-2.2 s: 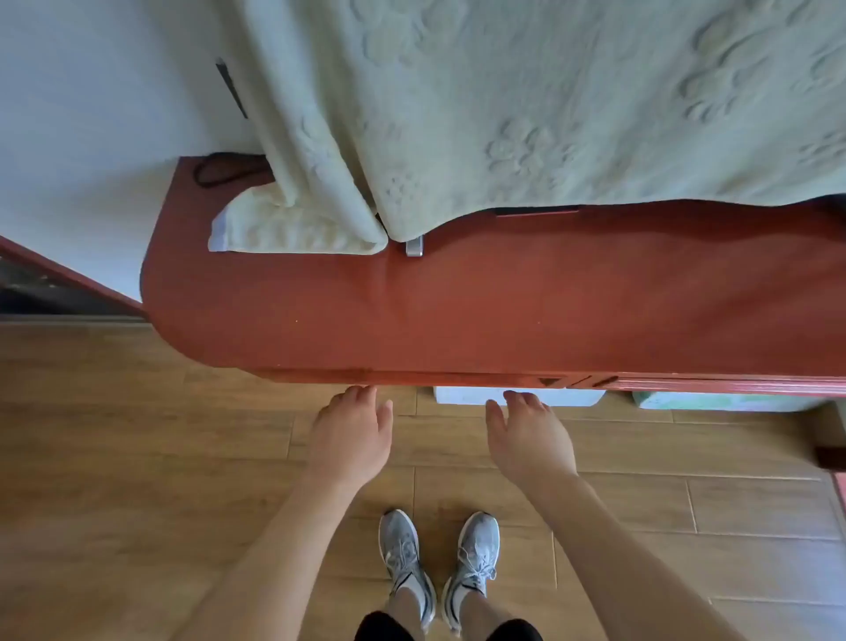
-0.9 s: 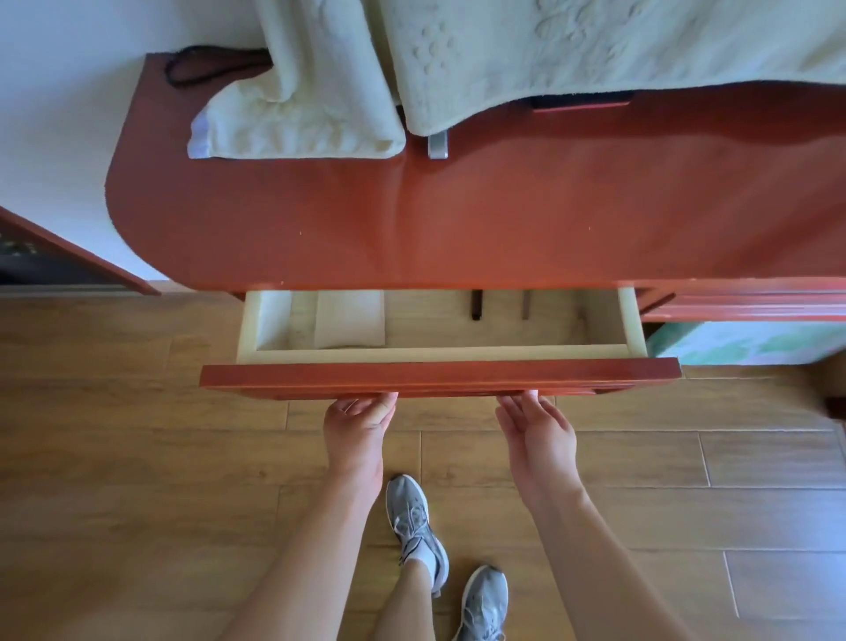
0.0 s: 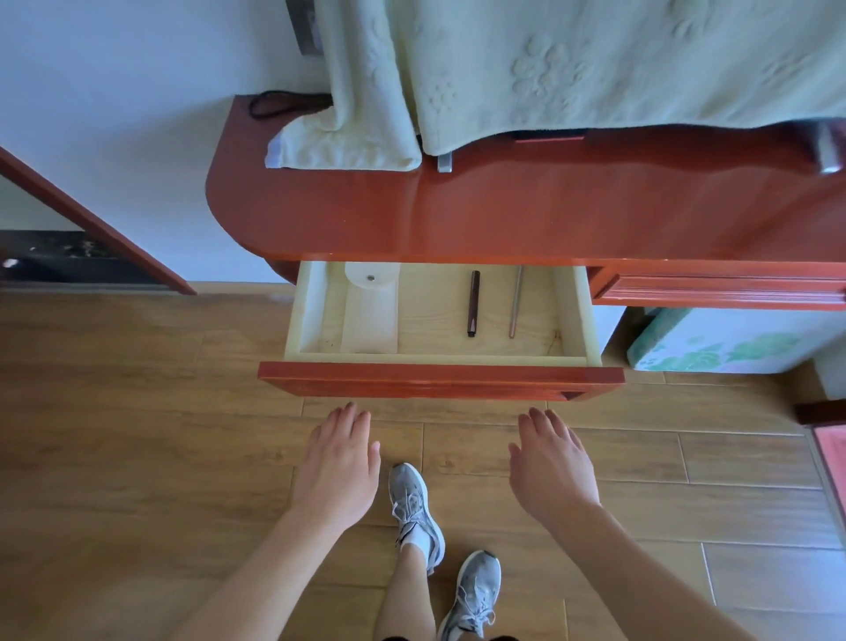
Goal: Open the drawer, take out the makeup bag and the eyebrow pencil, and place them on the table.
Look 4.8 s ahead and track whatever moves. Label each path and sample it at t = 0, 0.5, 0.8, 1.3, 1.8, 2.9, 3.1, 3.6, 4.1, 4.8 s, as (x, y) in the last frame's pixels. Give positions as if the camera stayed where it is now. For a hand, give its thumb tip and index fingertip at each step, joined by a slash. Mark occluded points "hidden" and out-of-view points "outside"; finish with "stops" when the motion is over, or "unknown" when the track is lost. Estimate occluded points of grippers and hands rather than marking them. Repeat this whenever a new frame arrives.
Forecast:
cream makeup pouch: (371, 307) (371, 307) (371, 307) (380, 311) (391, 309) (399, 204) (405, 196) stops
left hand: (374, 438)/(362, 410) (368, 319)/(359, 296) (369, 298)/(360, 284) (375, 319)/(367, 279) (371, 305)/(368, 279) (386, 215)/(385, 178) (389, 206)/(392, 175) (415, 223)/(396, 185) (414, 223)/(396, 184) (479, 304)/(470, 281)
right hand: (514, 452)/(524, 429) (497, 317)/(505, 300) (484, 271)/(493, 242) (484, 264)/(492, 237) (482, 265)/(490, 237) (486, 267)/(489, 236) (487, 268)/(489, 237) (488, 271)/(489, 237) (487, 269)/(489, 236) (523, 311)/(531, 304)

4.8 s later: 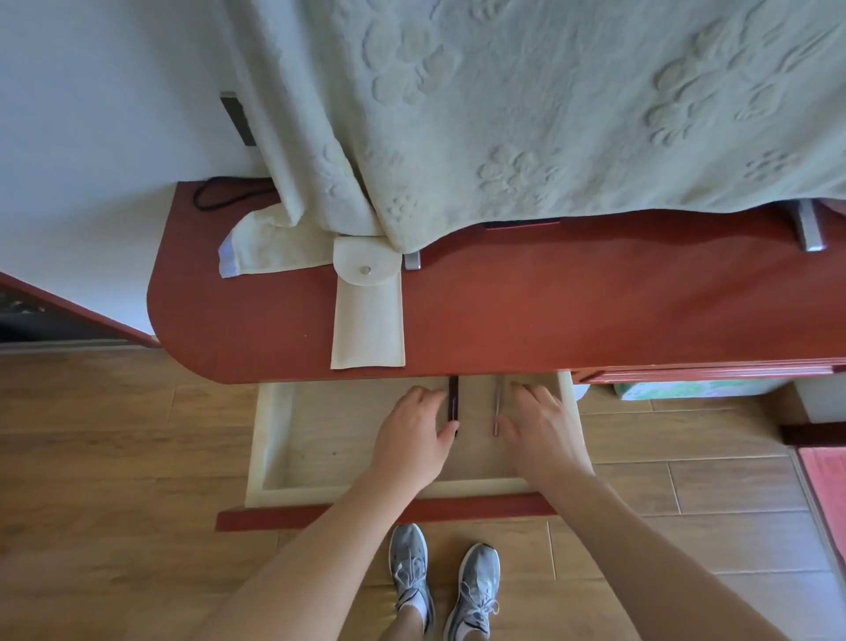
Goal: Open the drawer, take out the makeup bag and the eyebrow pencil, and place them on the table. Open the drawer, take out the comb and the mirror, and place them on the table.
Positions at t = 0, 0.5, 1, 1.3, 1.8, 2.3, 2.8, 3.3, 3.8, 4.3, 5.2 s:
red wooden drawer with pale interior: (383, 456) (383, 456) (383, 456) (383, 456) (383, 456) (383, 456) (383, 456) (383, 456) (383, 456) (383, 456) (412, 449)
dark eyebrow pencil: (453, 402) (449, 397) (438, 404) (439, 426) (469, 376) (454, 291) (453, 292) (454, 290) (454, 300) stops
thin white-pink pencil: (498, 406) (498, 399) (505, 402) (513, 420) (546, 367) (507, 286) (502, 283) (500, 284) (499, 300) stops
left hand: (457, 416)/(446, 384) (447, 411)/(456, 376) (440, 421)/(446, 392) (440, 448)/(441, 409) (475, 397)/(470, 351) (466, 303)/(453, 270) (466, 306)/(454, 275) (467, 304)/(451, 270) (443, 364)/(428, 320) (390, 496)/(387, 450) (365, 503)/(379, 469)
right hand: (506, 420)/(514, 412) (492, 406)/(497, 383) (509, 417)/(506, 421) (524, 450)/(536, 461) (563, 414)/(562, 427) (518, 319)/(505, 316) (506, 314)/(498, 305) (502, 315)/(505, 291) (530, 372)/(525, 349) (540, 504)/(524, 484) (530, 492)/(516, 480)

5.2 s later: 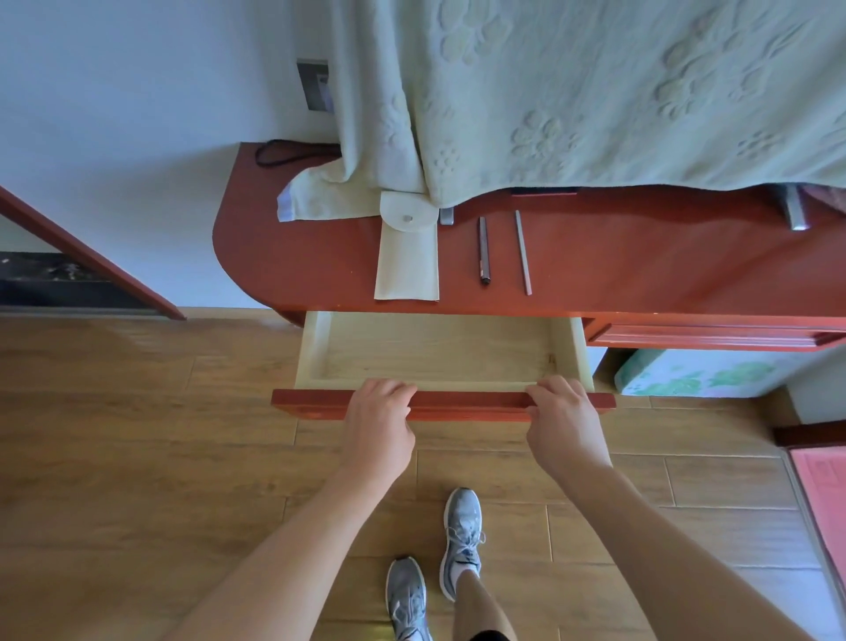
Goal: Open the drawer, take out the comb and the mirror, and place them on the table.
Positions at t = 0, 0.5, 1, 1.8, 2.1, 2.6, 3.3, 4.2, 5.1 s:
red wooden drawer with pale interior: (444, 367) (446, 346) (441, 340) (451, 333) (451, 333) (442, 334) stops
left hand: (397, 420)/(411, 391) (408, 354)/(386, 316) (406, 338)/(352, 289) (393, 321)/(355, 300) (395, 321)/(355, 302) (386, 329)/(354, 283) (427, 321)/(417, 281) (743, 321)/(714, 274) (686, 349)/(666, 372)
right hand: (544, 416)/(532, 407) (529, 363)/(544, 323) (527, 345)/(550, 300) (540, 326)/(547, 307) (538, 327)/(546, 308) (526, 332)/(546, 306) (582, 342)/(589, 311) outside (800, 351)/(797, 362)

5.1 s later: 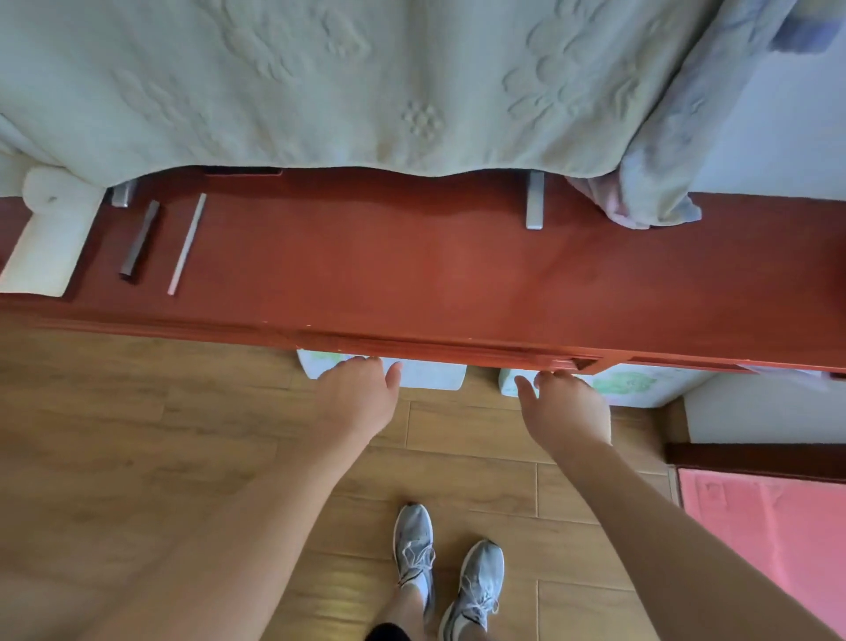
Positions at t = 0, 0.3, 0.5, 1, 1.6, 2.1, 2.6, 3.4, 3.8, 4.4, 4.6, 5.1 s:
red wooden drawer with pale interior: (449, 354) (449, 354) (454, 353) (453, 354) (450, 405) (444, 421) stops
left hand: (394, 363)/(372, 388) (396, 351)/(374, 386) (398, 348)/(376, 390) (400, 354)/(394, 360) (391, 448)/(385, 457) (375, 501)/(348, 470) (354, 510)/(342, 478) (421, 379)/(402, 340) (407, 381)/(406, 332) (391, 384)/(399, 340) (390, 388)/(401, 346) (385, 393)/(397, 376)
right hand: (527, 373)/(538, 385) (524, 364)/(533, 400) (523, 362)/(524, 388) (514, 366)/(523, 365) (510, 464)/(518, 464) (516, 532)/(531, 507) (546, 558)/(544, 535) (472, 397)/(487, 377) (481, 399)/(484, 379) (490, 401)/(494, 376) (492, 402)/(497, 376) (500, 408)/(498, 380)

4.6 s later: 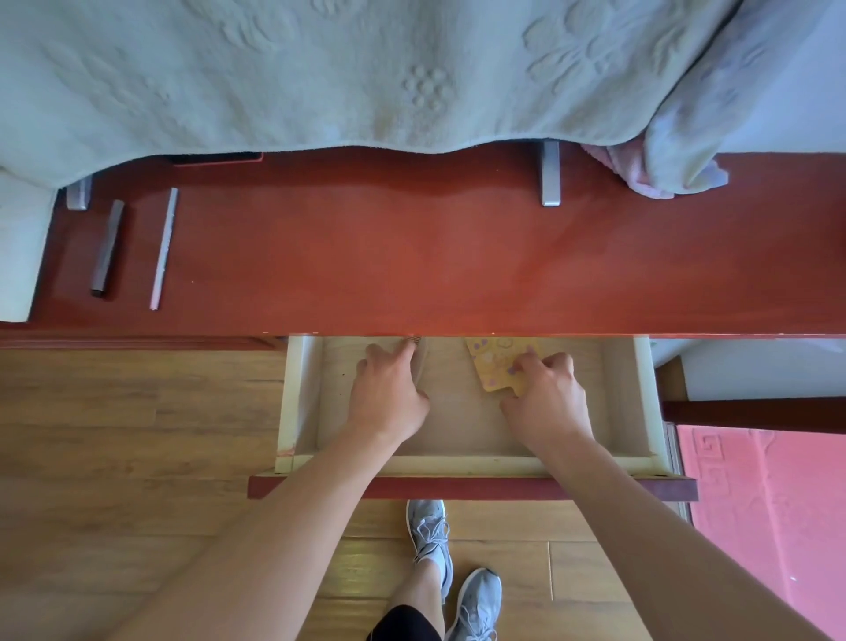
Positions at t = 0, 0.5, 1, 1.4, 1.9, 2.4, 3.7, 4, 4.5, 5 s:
cream comb: (418, 362) (417, 369) (413, 394) (416, 433) (396, 312) (404, 234) (415, 239) (416, 239) (410, 249) (410, 249)
yellow hand mirror: (500, 366) (510, 366) (522, 381) (546, 421) (532, 303) (502, 220) (498, 227) stops
left hand: (406, 388)/(412, 342) (402, 395)/(413, 375) (403, 426)/(413, 391) (410, 474)/(415, 431) (392, 353)/(390, 318) (404, 261)/(398, 236) (438, 269)/(413, 239) (437, 270)/(414, 239) (431, 281)/(408, 253) (400, 469)/(392, 403)
right hand: (514, 394)/(516, 366) (524, 400)/(517, 370) (547, 434)/(532, 410) (583, 488)/(570, 471) (573, 372)/(589, 378) (526, 273)/(529, 280) (495, 272)/(504, 271) (493, 281)/(502, 283) (494, 293)/(507, 274) (575, 479)/(570, 422)

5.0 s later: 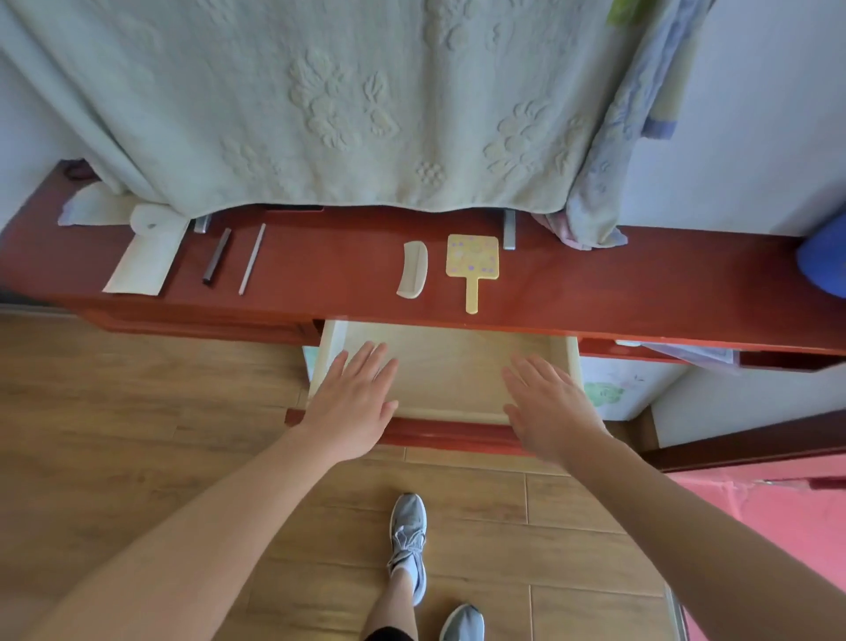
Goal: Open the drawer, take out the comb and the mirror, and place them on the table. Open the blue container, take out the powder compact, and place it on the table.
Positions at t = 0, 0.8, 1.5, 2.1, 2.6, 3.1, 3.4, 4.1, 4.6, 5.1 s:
red wooden drawer with pale interior: (447, 391) (448, 371) (447, 358) (451, 347) stops
left hand: (394, 396)/(393, 356) (367, 402)/(385, 387) (387, 360)/(380, 291) (380, 342)/(374, 309) (382, 324)/(375, 310) (382, 325)/(374, 312) (379, 328)/(377, 311) (425, 318)/(402, 282) (467, 307)/(429, 285) (460, 292)/(432, 226)
right hand: (513, 413)/(512, 377) (538, 428)/(515, 407) (524, 364)/(516, 302) (530, 349)/(518, 319) (523, 332)/(518, 316) (523, 330)/(517, 316) (523, 338)/(517, 318) (523, 322)/(542, 292) (601, 315)/(623, 266) (651, 321)/(660, 249)

